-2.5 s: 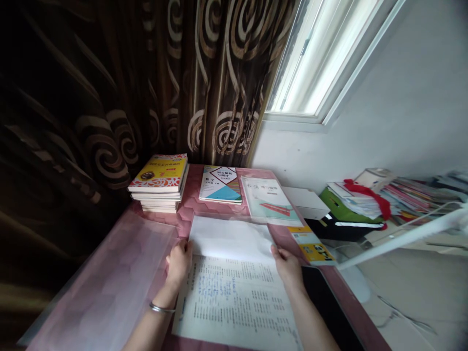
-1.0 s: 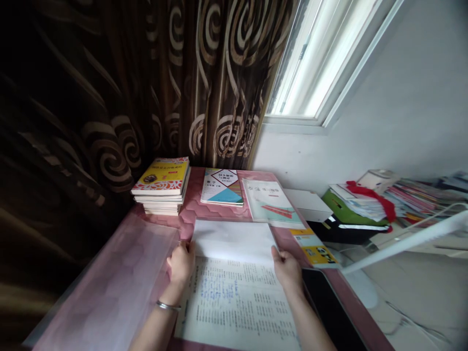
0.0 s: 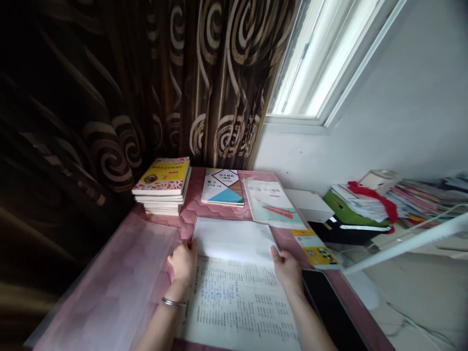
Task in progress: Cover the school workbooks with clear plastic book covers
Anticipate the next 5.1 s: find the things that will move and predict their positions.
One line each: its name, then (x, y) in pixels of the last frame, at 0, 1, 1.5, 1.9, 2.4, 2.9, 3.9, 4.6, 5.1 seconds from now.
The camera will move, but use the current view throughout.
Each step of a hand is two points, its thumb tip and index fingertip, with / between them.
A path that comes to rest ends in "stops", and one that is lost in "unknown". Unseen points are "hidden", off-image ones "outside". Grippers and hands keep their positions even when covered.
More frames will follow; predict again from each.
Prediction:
tan and white workbook with clear plastic cover: (235, 276) (235, 279) (235, 277) (239, 276) (238, 277) (238, 274) (236, 272) (258, 278) (237, 279)
left hand: (193, 242)/(192, 248) (192, 245)/(192, 253) (192, 246)/(193, 252) (220, 214)/(223, 212) (249, 215)/(250, 218) (260, 204)/(260, 210) (259, 213)/(264, 212) (204, 215)/(198, 212) (191, 237)/(187, 234)
right hand: (272, 245)/(275, 258) (276, 245)/(275, 257) (275, 244)/(276, 256) (279, 246)/(279, 251) (284, 253)/(281, 264) (283, 244)/(279, 252) (283, 306)/(291, 311) (308, 237)/(304, 236) (230, 218)/(225, 214)

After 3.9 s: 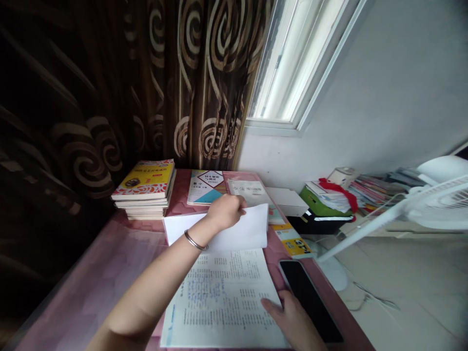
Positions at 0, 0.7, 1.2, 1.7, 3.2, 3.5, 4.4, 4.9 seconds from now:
tan and white workbook with clear plastic cover: (221, 271) (240, 275) (223, 278) (220, 277) (221, 273) (222, 272) (219, 272) (227, 276)
left hand: (240, 212)/(245, 211) (188, 218)/(182, 215) (176, 241)/(172, 238) (176, 231)/(177, 232) (175, 219)/(176, 224) (176, 221)/(177, 227) (174, 218)/(178, 221) (186, 232)/(186, 235)
right hand: (265, 298)/(272, 302) (283, 231)/(281, 231) (215, 219)/(210, 215) (206, 218)/(208, 220) (205, 220)/(206, 224) (205, 221)/(206, 225) (203, 220)/(205, 224) (223, 212)/(224, 217)

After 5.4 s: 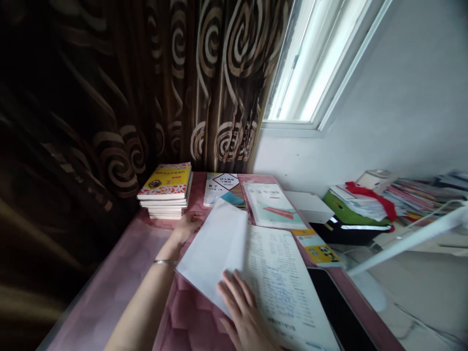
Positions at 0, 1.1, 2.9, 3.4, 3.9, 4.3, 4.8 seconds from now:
tan and white workbook with clear plastic cover: (249, 268) (237, 267) (233, 277) (238, 275) (238, 277) (240, 278) (238, 282)
left hand: (206, 222)/(204, 216) (209, 296)/(198, 269) (199, 255)/(200, 258) (200, 209)/(199, 218) unknown
right hand: (228, 314)/(218, 284) (218, 303)/(208, 291) (221, 225)/(221, 220) (233, 216)/(232, 220) (224, 225)/(225, 228) (221, 229)/(222, 232) (220, 229)/(220, 232)

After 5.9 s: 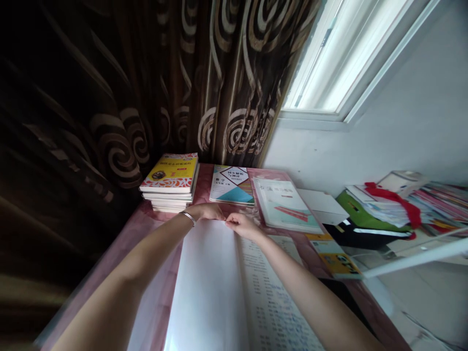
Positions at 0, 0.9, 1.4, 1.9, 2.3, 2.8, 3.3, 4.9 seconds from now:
tan and white workbook with clear plastic cover: (238, 285) (237, 292) (291, 314) (289, 312) (236, 262) (232, 262) (232, 262) (246, 249)
left hand: (228, 222)/(221, 220) (204, 226)/(205, 227) (277, 308)/(283, 299) (247, 267)/(246, 267) (210, 238)/(203, 229) (259, 303)/(258, 273) (277, 350)/(280, 308) (222, 222)/(212, 219)
right hand: (224, 223)/(226, 225) (239, 220)/(238, 219) (311, 262)/(303, 252) (311, 290)/(298, 272) (266, 247)/(257, 238) (260, 287)/(253, 268) (260, 290)/(253, 268) (267, 233)/(271, 235)

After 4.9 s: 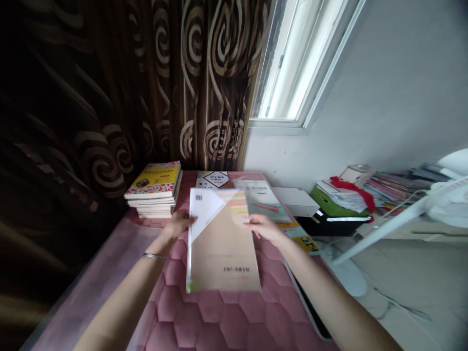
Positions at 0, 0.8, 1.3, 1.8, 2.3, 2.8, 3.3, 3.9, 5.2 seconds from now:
left hand: (201, 218)/(193, 217) (192, 247)/(198, 246) (191, 226)/(187, 221) (194, 229)/(192, 215) (214, 233)/(213, 220) (208, 235)/(208, 221) (197, 250)/(201, 237) (201, 279)/(209, 272) (190, 281)/(191, 284)
right hand: (240, 224)/(245, 226) (249, 242)/(240, 244) (241, 224)/(239, 227) (240, 216)/(239, 223) (239, 225)/(236, 216) (214, 238)/(216, 225) (230, 240)/(234, 227) (206, 282)/(206, 280) (255, 280)/(251, 280)

